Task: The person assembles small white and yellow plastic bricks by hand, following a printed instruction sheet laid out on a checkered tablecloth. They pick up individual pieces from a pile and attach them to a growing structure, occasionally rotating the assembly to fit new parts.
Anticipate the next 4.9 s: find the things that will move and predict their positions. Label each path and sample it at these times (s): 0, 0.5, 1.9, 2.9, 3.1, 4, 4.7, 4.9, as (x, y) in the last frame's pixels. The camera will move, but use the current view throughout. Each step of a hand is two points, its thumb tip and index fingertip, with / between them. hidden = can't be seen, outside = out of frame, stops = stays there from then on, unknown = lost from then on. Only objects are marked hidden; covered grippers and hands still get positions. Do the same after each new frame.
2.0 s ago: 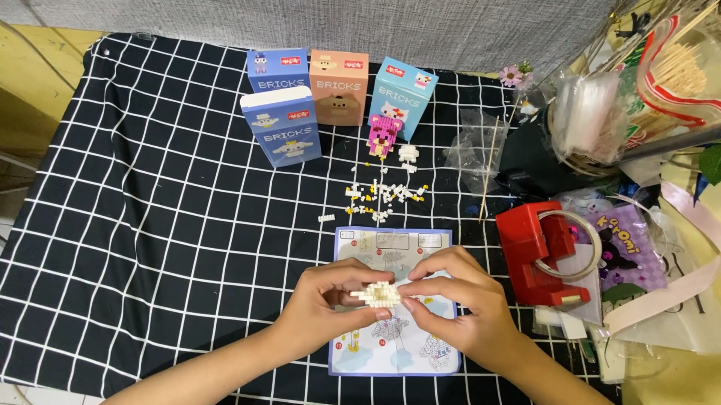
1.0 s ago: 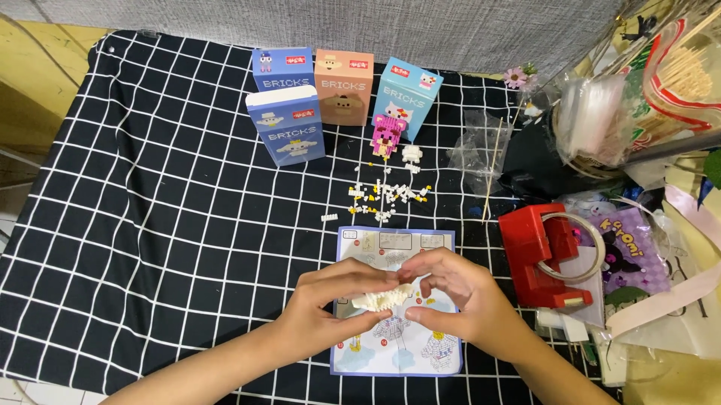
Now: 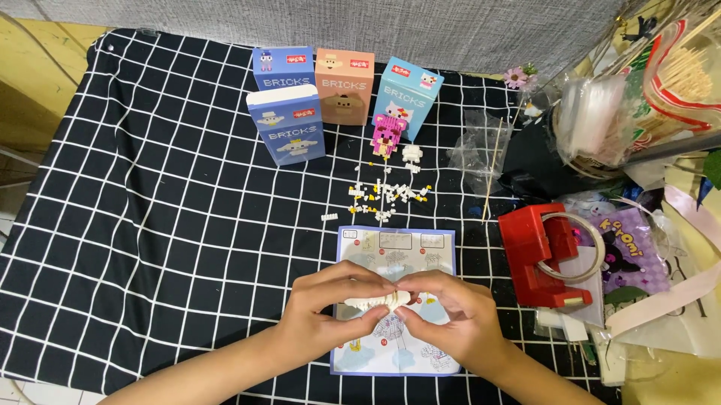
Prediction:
white brick figure with blue details: (380, 301) (376, 301) (374, 291) (373, 278) (372, 281) (379, 285) (388, 287) (389, 283)
left hand: (387, 311)/(389, 291) (387, 312)/(389, 292) (386, 302)/(390, 276) (384, 292)/(389, 263) (387, 296)/(394, 260) (389, 304)/(393, 265) (392, 316)/(392, 277) (388, 306)/(391, 278)
right hand: (399, 316)/(400, 286) (398, 314)/(398, 290) (394, 303)/(388, 277) (391, 289)/(386, 264) (397, 283)/(391, 261) (389, 293)/(385, 277) (395, 293)/(386, 269) (397, 293)/(386, 268)

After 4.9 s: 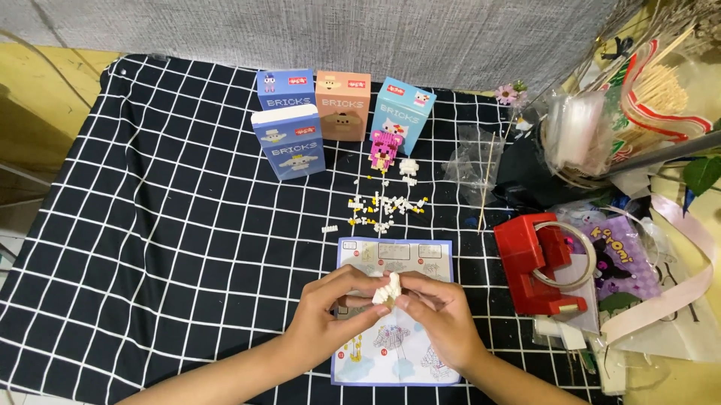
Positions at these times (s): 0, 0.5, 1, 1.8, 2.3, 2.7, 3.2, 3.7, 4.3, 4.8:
left hand: (386, 313)/(389, 284) (389, 313)/(388, 290) (388, 314)/(387, 291) (377, 278)/(383, 285) (380, 300)/(382, 276) (380, 301)/(380, 278) (380, 307)/(373, 262) (376, 302)/(375, 279) (374, 303)/(369, 276) (374, 304)/(362, 286)
right hand: (395, 301)/(384, 276) (396, 300)/(387, 279) (396, 300)/(390, 283) (402, 289)/(394, 269) (404, 293)/(402, 272) (404, 294)/(401, 277) (401, 299)/(404, 276) stops

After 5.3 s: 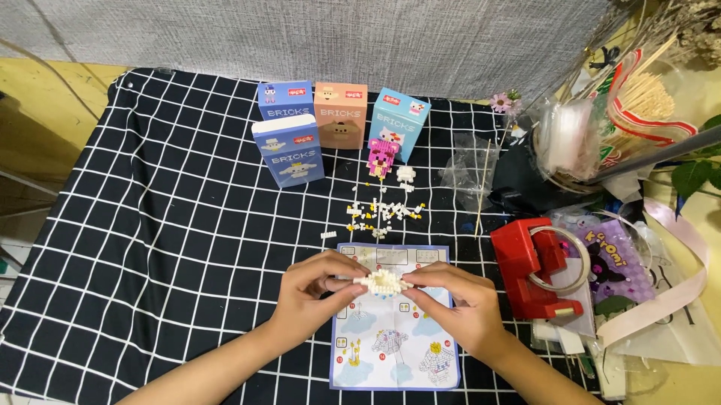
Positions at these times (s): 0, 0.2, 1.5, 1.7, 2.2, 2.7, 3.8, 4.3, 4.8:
white brick figure with blue details: (383, 282) (382, 278) (346, 221) (346, 221) (348, 222) stops
left hand: (363, 291)/(363, 278) (362, 284)/(367, 267) (325, 235)/(326, 223) (325, 234)/(327, 225) stops
right hand: (405, 297)/(405, 277) (405, 294)/(403, 276) (407, 341)/(386, 316) (421, 308)/(391, 288) (417, 302)/(392, 289) (416, 296)/(398, 284) (413, 296)/(398, 288) stops

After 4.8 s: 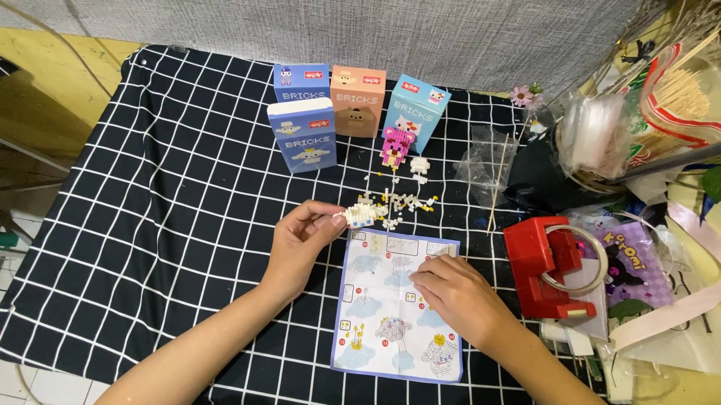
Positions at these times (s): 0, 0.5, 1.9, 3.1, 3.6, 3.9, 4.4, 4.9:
white brick figure with blue details: (362, 214) (391, 266) (386, 278) (385, 275) (381, 268) (381, 264) (379, 257) (371, 244)
left hand: (341, 221)/(344, 214) (377, 271)/(381, 267) outside/(327, 385) (381, 296)/(392, 260) (377, 285)/(386, 260) (377, 282)/(387, 256) (377, 278)/(384, 247) (366, 263)/(374, 233)

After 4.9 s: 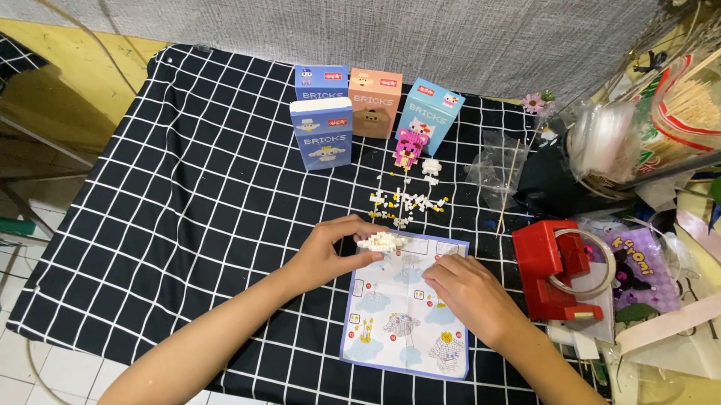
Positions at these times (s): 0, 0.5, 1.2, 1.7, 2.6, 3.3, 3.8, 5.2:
white brick figure with blue details: (383, 242) (369, 224) (362, 216) (363, 216) (365, 221) (367, 235) stops
left hand: (378, 259)/(388, 230) (369, 239)/(376, 215) (363, 229)/(369, 207) (361, 229)/(368, 207) (362, 233)/(371, 213) (365, 246)/(374, 222) (363, 244)/(373, 223) (367, 247)/(377, 228)

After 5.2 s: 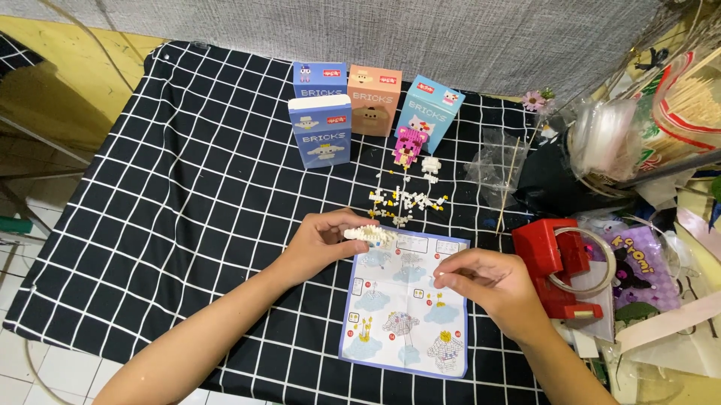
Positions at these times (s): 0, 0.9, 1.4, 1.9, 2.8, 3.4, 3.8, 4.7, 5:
white brick figure with blue details: (370, 235) (400, 289) (400, 286) (386, 243) (375, 231) (393, 271) (396, 285) (396, 290) (397, 290)
left hand: (367, 246)/(377, 226) (400, 310)/(414, 279) (399, 306)/(412, 275) (384, 254)/(396, 234) (369, 235)/(381, 220) (390, 283)/(403, 261) (395, 298)/(408, 281) (396, 287)/(401, 284) (398, 290)/(400, 285)
right hand: (442, 281)/(437, 276) (419, 307)/(420, 300) (420, 303)/(418, 293) (432, 278)/(428, 273) (411, 313)/(401, 308) (426, 306)/(424, 289) (424, 306)/(419, 288) (412, 300)/(417, 272) (411, 302)/(417, 273)

